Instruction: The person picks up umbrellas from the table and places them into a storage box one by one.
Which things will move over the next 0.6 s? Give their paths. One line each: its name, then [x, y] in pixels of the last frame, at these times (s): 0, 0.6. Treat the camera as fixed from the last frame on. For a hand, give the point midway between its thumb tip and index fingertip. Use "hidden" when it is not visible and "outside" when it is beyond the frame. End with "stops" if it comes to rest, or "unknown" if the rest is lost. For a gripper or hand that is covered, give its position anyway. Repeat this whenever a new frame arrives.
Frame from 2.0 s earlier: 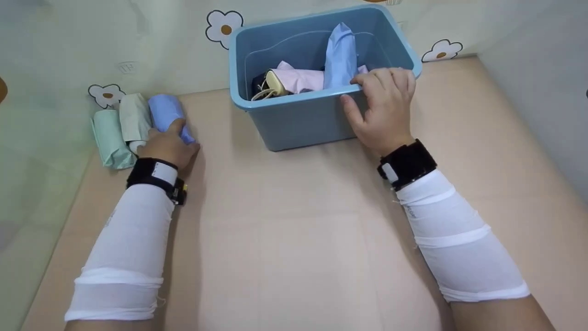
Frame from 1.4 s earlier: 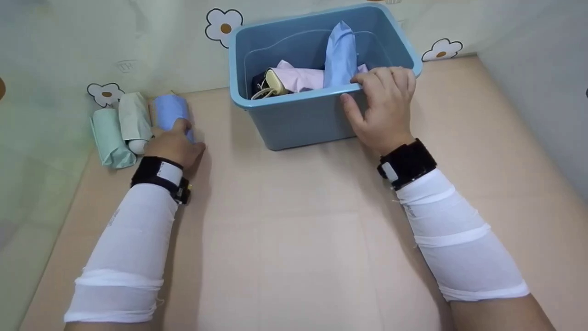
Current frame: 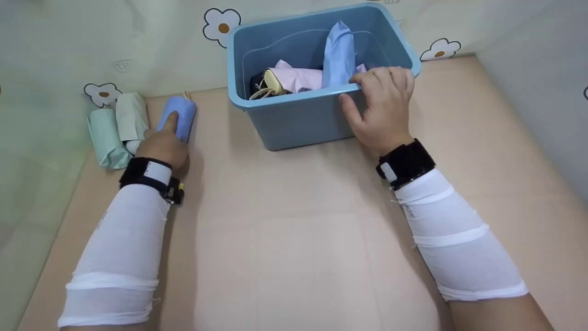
periwinkle blue folded umbrella: [177, 120] [174, 89]
left hand: [173, 128] [171, 100]

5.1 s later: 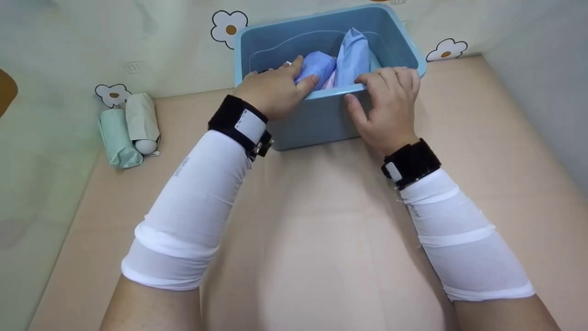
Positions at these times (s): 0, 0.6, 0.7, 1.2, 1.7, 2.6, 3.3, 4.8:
left hand: [307, 69] [307, 69] [307, 69] [306, 66] [288, 72] [203, 104] [178, 131] [163, 138]

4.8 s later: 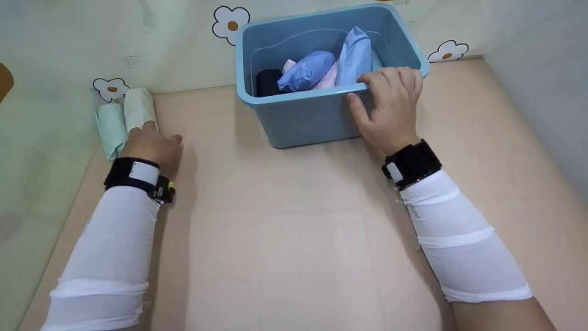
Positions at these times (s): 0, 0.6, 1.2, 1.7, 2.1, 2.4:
cream folded umbrella with white handle: [140, 111] [138, 111] [139, 116] [133, 115] [134, 115] [136, 87]
left hand: [162, 134] [159, 139] [159, 140] [151, 135] [151, 125] [146, 103]

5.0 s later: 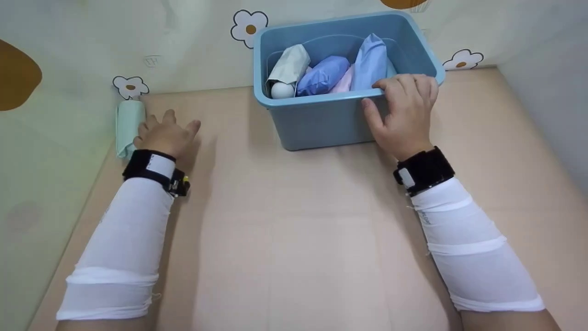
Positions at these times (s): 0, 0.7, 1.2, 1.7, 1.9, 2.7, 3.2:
mint green folded umbrella: [129, 127] [129, 127] [135, 123] [135, 124] [136, 123] [147, 122] [176, 106]
left hand: [181, 116] [154, 136] [135, 139] [129, 150] [130, 153] [136, 142] [161, 115]

